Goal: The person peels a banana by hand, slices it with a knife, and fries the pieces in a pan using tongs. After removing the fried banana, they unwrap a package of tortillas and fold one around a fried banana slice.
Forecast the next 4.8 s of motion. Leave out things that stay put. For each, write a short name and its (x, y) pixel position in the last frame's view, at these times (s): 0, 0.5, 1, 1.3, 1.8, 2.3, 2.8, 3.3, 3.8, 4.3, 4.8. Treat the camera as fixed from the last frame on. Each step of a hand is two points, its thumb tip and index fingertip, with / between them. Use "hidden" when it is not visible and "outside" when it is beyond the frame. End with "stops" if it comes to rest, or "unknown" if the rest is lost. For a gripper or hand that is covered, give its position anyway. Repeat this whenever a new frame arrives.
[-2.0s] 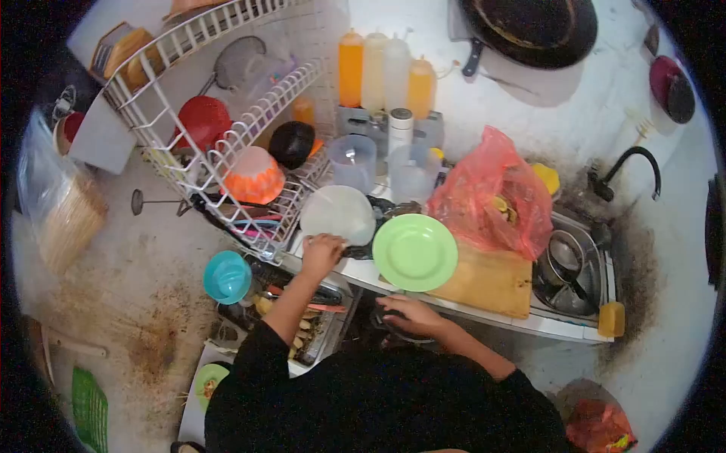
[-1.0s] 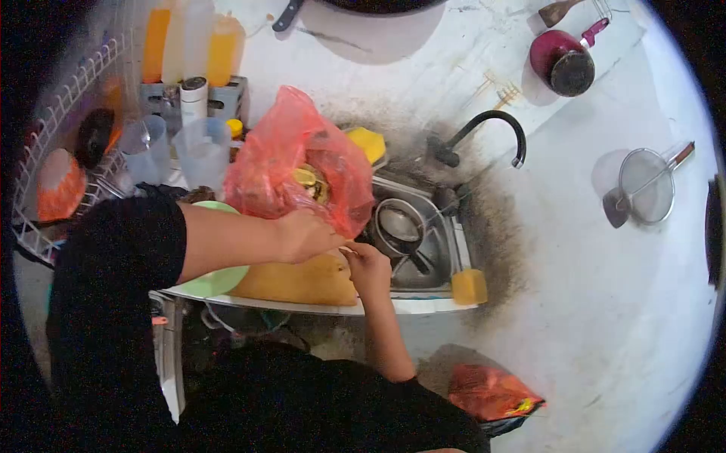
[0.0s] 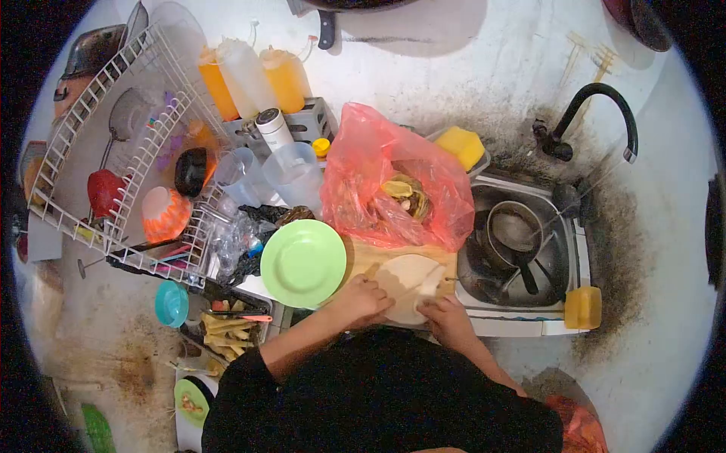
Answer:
left hand: (378, 313)/(389, 300) (398, 272)/(398, 251) (384, 261)/(383, 246) (392, 235)/(401, 220) (382, 234)/(380, 227) (315, 207)/(309, 181) (368, 226)/(373, 208) (338, 221)/(339, 202) (340, 209)/(335, 189) (395, 224)/(395, 202) (399, 217)/(403, 202)
right hand: (432, 320)/(422, 310) (439, 285)/(439, 270) (418, 278)/(414, 264) (422, 282)/(411, 273) (427, 255)/(424, 247) (429, 220)/(429, 214) (390, 213)/(385, 207) (391, 218)/(384, 213) (399, 188)/(395, 173) (423, 198)/(432, 192) (422, 205)/(417, 202)

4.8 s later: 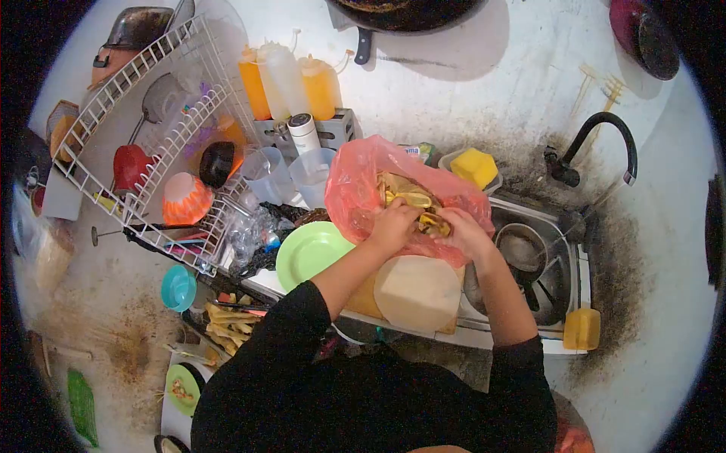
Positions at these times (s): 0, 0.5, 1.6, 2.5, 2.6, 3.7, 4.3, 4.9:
small ripe banana: (433, 224) (428, 221) (443, 230) (468, 238) (474, 238) (413, 243) (339, 254) (294, 274)
left hand: (415, 226)/(419, 213) (407, 219)/(409, 216) (417, 215)/(421, 210) (412, 220)/(421, 218) (413, 221)/(421, 219) (418, 267)/(415, 238) (343, 280)/(343, 265) (275, 277)/(301, 279)
right hand: (437, 216)/(432, 213) (431, 230)/(427, 210) (454, 220)/(434, 212) (477, 236)/(478, 221) (483, 241)/(488, 228) (419, 259)/(430, 242) (352, 246)/(350, 237) (311, 265)/(312, 258)

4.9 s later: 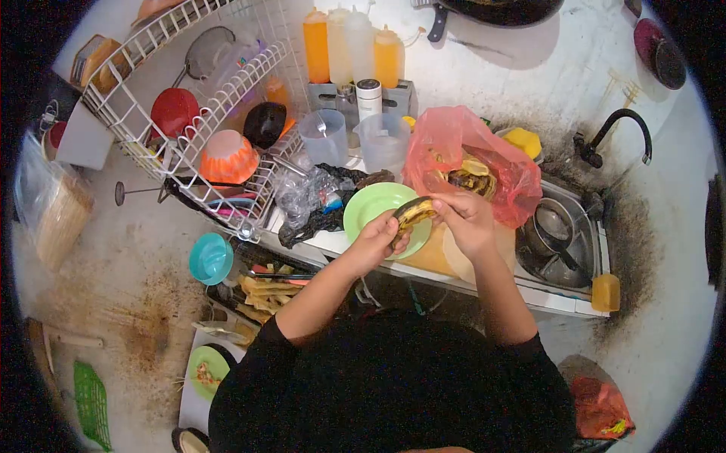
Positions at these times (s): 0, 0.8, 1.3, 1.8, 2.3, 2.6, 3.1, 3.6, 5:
small ripe banana: (411, 215) (407, 226) (416, 216) (443, 216) (435, 205) (435, 199) (426, 184) (423, 191) (430, 252)
left hand: (393, 217)/(411, 223) (388, 222)/(406, 233) (404, 205)/(410, 219) (435, 201)/(431, 222) (428, 189)/(430, 207) (427, 186)/(429, 201) (428, 185)/(433, 185) (429, 193)/(433, 194) (440, 232)/(458, 235)
right hand: (434, 204)/(429, 199) (431, 216)/(430, 218) (443, 220)/(437, 205) (467, 219)/(456, 201) (461, 216)/(452, 197) (458, 211)/(453, 190) (449, 206)/(447, 190) (449, 209)/(444, 197) (483, 173)/(479, 177)

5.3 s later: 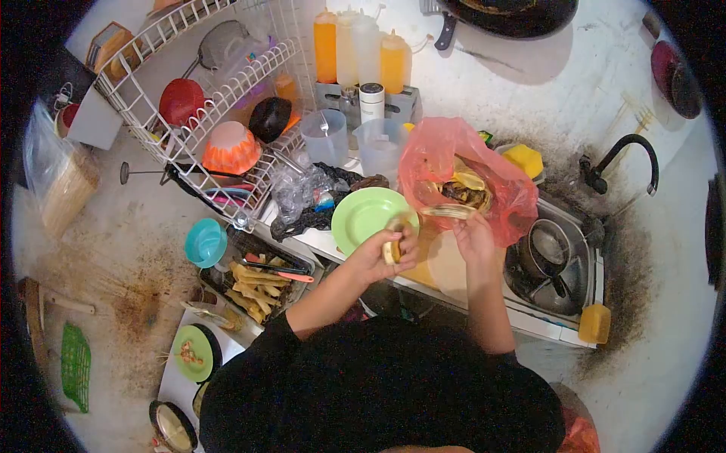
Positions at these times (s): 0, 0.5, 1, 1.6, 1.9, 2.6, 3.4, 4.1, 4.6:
small ripe banana: (392, 246) (384, 231) (382, 239) (375, 243) (372, 241) (376, 239) (361, 243) (367, 256) (377, 252)
left hand: (397, 234)/(405, 234) (385, 214)/(388, 212) (392, 246)/(385, 226) (386, 252)/(377, 230) (384, 246)/(372, 232) (365, 232)/(380, 232) (370, 249)/(371, 229) (371, 244)/(381, 240) (390, 260)/(383, 242)
right hand: (474, 207)/(470, 204) (481, 180)/(495, 178) (397, 221)/(390, 223) (394, 225)/(387, 231) (391, 225)/(384, 232) (392, 234)/(388, 236) (382, 238)/(382, 234) (473, 179)/(482, 172) (389, 243)/(387, 237)

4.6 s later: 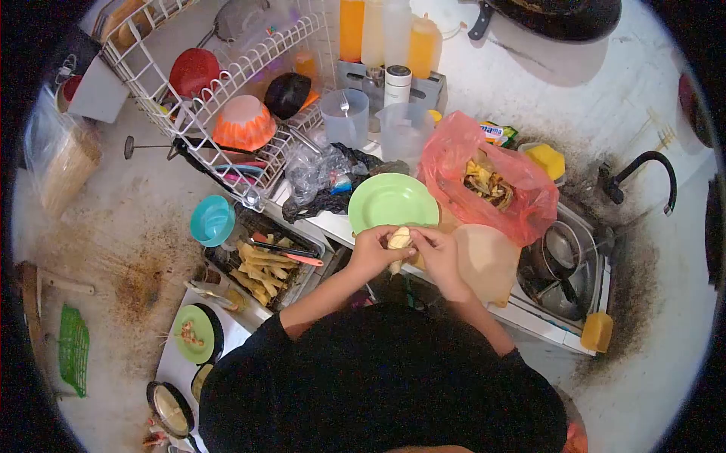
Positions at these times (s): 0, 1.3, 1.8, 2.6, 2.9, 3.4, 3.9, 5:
small ripe banana: (398, 242) (429, 238) (445, 248) (431, 256) (425, 260) (267, 377) (261, 446) (220, 429)
black tongs: (286, 249) (286, 249) (286, 249) hidden hidden hidden (274, 255) (288, 293)
left hand: (411, 252)/(405, 233) (433, 248)/(421, 212) (439, 262)/(430, 217) (436, 260)/(450, 217) (410, 264)/(420, 215) (273, 386)/(267, 371) (265, 451)/(258, 442) (223, 434)/(218, 423)
right hand: (412, 235)/(409, 228) (440, 233)/(440, 223) (459, 237)/(459, 232) (499, 215)/(498, 215) (518, 198)/(512, 180) (325, 297)/(317, 297) (281, 265)/(294, 249) (303, 329)/(301, 307)

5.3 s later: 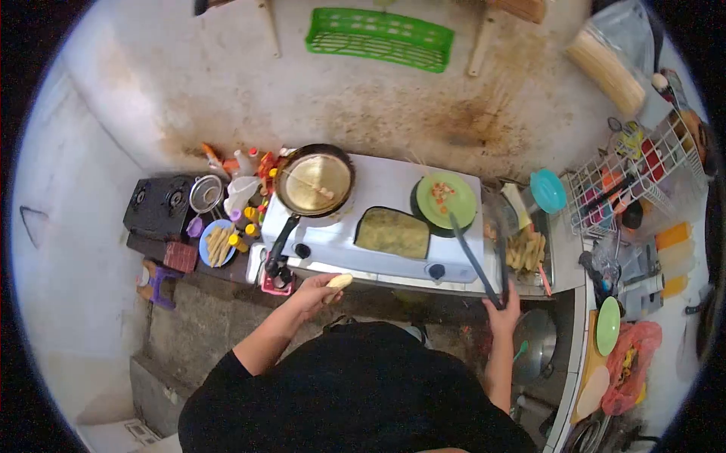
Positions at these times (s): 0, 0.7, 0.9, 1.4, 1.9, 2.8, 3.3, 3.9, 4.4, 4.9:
small ripe banana: (338, 282) (263, 308) (260, 313) (254, 317) (273, 307) (285, 309) stops
black tongs: (488, 263) (326, 203) (327, 203) (322, 209) (322, 200) (336, 194) (334, 192) (338, 186) (339, 190) (342, 195)
left hand: (337, 290)/(345, 278) (263, 314)/(265, 300) (261, 321)/(262, 307) (255, 325)/(254, 311) (275, 313)/(274, 300) (287, 318)/(285, 303) stops
right hand: (485, 302)/(510, 281) (344, 224)/(356, 211) (346, 214)/(360, 222) (339, 213)/(354, 223) (341, 206)/(356, 215) (363, 204)/(364, 190) (364, 196)/(359, 187) (367, 203)/(367, 184) (359, 209)/(369, 196) (364, 214)/(373, 200)

